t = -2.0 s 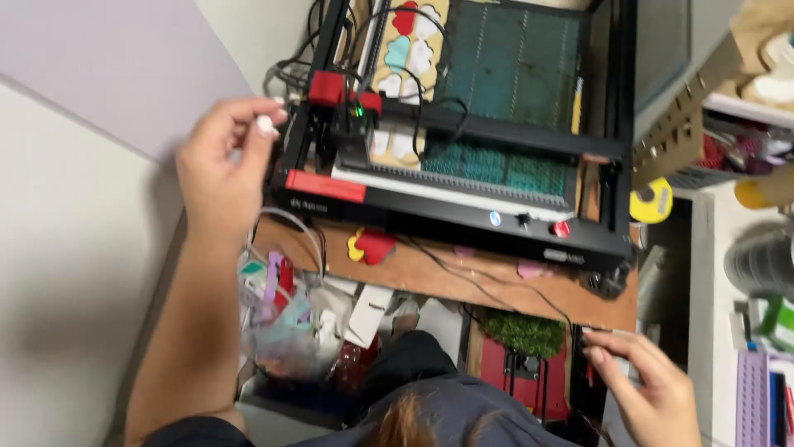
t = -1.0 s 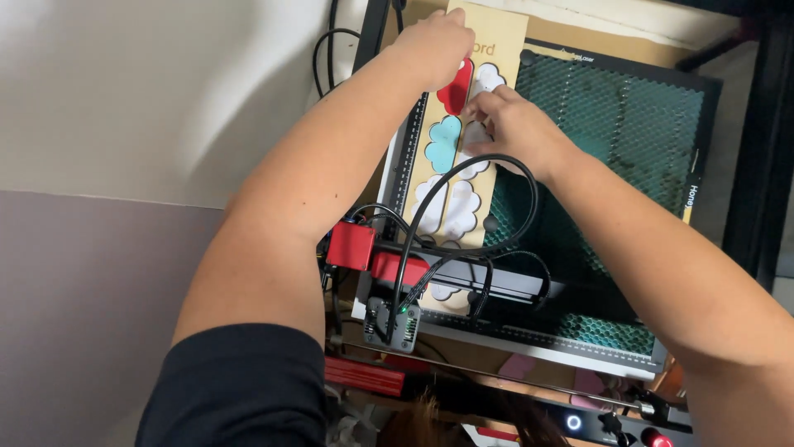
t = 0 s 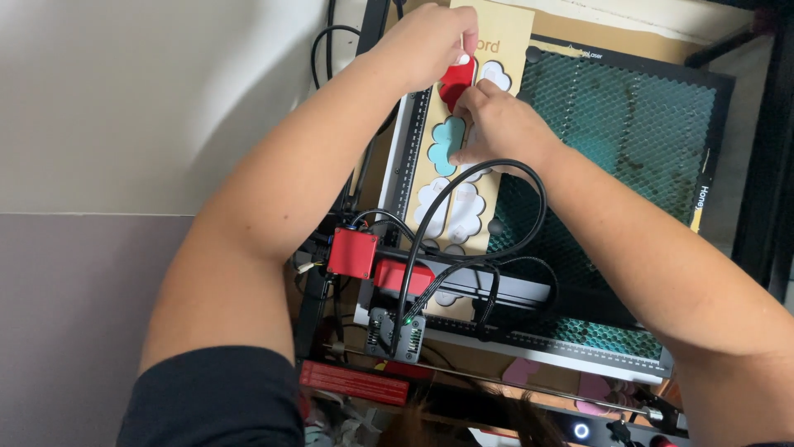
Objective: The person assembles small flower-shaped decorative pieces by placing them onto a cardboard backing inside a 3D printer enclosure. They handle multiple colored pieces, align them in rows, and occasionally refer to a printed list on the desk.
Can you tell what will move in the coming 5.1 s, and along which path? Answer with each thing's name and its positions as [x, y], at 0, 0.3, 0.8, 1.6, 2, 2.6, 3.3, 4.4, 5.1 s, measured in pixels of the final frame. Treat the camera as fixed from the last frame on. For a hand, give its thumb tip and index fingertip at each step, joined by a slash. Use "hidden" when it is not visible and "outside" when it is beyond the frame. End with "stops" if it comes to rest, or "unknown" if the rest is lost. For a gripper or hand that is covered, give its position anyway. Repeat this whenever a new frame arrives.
red cloud-shaped piece: [457, 82] [447, 82] [396, 25] outside outside [421, 387] stops
light blue cloud-shaped piece: [445, 147] [447, 146] [472, 139] outside outside [428, 408] [411, 397] stops
left hand: [457, 50]/[467, 50] [443, 56]/[448, 64] outside outside outside [424, 392]/[416, 369] [510, 416]/[514, 393] [588, 412]/[573, 393] [579, 398]/[569, 385]
right hand: [455, 166]/[464, 116] [461, 162]/[461, 126] [478, 143]/[480, 136] outside outside outside outside outside outside

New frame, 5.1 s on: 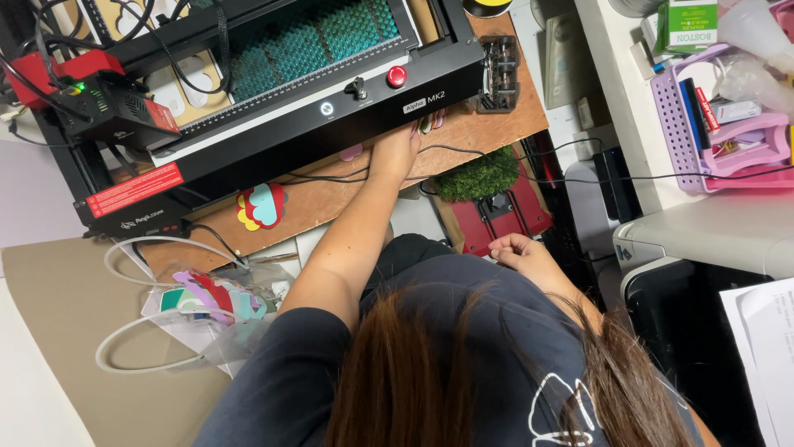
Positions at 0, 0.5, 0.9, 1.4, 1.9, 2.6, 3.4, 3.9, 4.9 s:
pink cloud-shaped piece: hidden hidden [458, 187] [510, 206] [489, 245] outside outside outside outside
tan cloud-shaped piece: hidden hidden hidden [479, 230] [322, 153] [15, 4] outside outside hidden
yellow cloud-shaped piece: hidden hidden hidden [471, 239] [469, 239] outside hidden hidden hidden
left hand: [414, 132]/[408, 132] [403, 139]/[401, 138] [450, 198]/[453, 163] [502, 252]/[505, 247] [499, 289]/[505, 267] outside outside outside outside
right hand: [498, 254]/[492, 248] [494, 255]/[489, 250] [463, 219]/[461, 174] [532, 184]/[520, 177] [506, 231]/[504, 186] outside outside outside outside

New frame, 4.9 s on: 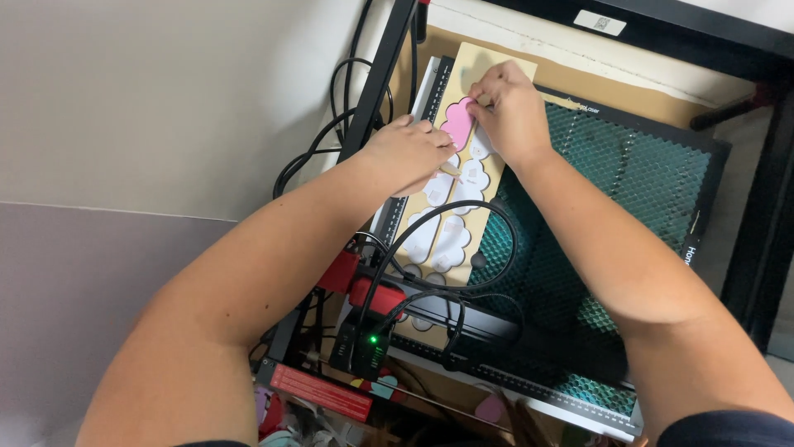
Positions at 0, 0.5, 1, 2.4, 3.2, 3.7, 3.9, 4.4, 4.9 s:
pink cloud-shaped piece: hidden hidden [427, 114] [440, 175] stops
tan cloud-shaped piece: hidden hidden hidden hidden hidden hidden hidden [414, 148] [448, 167]
yellow cloud-shaped piece: hidden hidden hidden hidden hidden hidden hidden [416, 116] [430, 136]
left hand: [434, 169]/[453, 148] [434, 137]/[457, 122] [426, 137]/[449, 138] [397, 216]/[434, 201] [381, 211]/[431, 199] [383, 222]/[434, 201] [388, 185]/[424, 178] [408, 150]/[416, 145] [449, 167]/[422, 157]
right hand: [471, 108]/[472, 98] [445, 146]/[449, 134] [481, 75]/[463, 81] [450, 161]/[451, 151] [453, 154]/[451, 153] [439, 195]/[434, 185] [459, 175]/[445, 173] [460, 159]/[453, 152] [470, 152]/[481, 110]

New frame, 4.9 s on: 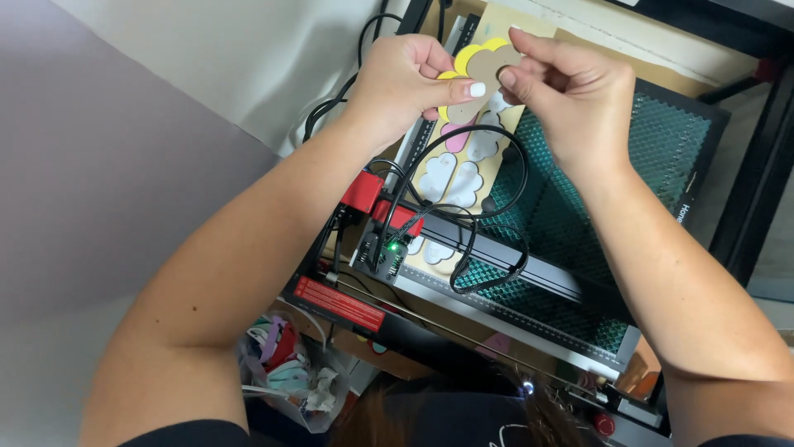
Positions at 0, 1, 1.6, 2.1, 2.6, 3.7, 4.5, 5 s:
tan cloud-shaped piece: [484, 79] [438, 178] [436, 184] [437, 179] [439, 172] stops
yellow cloud-shaped piece: [466, 60] [393, 184] [381, 118] [291, 181] [381, 255] [426, 226] [420, 234] [421, 237]
left hand: [481, 88]/[457, 81] [415, 167]/[420, 174] [400, 75]/[391, 86] [293, 114]/[330, 131] [355, 222]/[354, 207] [427, 322]/[429, 268] [431, 298]/[417, 258] [434, 292]/[426, 285]
right hand: [501, 78]/[515, 37] [448, 163]/[447, 163] [453, 205]/[433, 191] [451, 205]/[434, 189] [589, 130]/[590, 108] [439, 200]/[440, 196] [421, 204]/[425, 207] [426, 202]/[431, 201]

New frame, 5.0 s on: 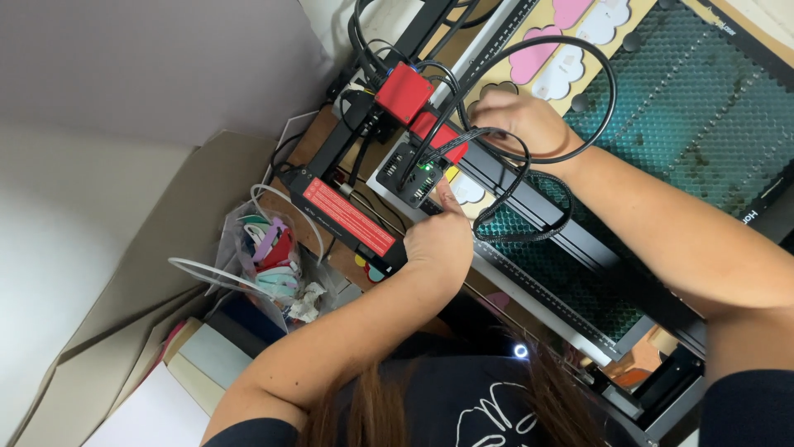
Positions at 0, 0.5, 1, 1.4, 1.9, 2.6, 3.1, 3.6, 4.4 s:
left hand: [451, 231]/[443, 223] [448, 231]/[434, 191] [438, 306]/[459, 287] [473, 383]/[478, 371] [541, 374]/[531, 352] [530, 360]/[535, 335] [530, 360]/[534, 335] [521, 348]/[519, 328] [524, 353]/[517, 332]
right hand: [471, 132]/[477, 132] [492, 152]/[500, 156] outside [528, 440]/[531, 430] outside outside stops

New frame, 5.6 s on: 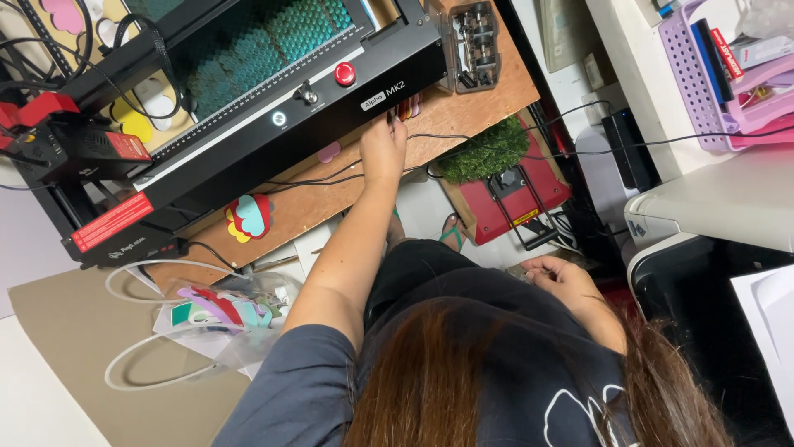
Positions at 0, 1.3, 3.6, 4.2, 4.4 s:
pink cloud-shaped piece: hidden [380, 141] outside outside outside
left hand: [397, 122]/[394, 129] [383, 158]/[383, 142] outside outside outside

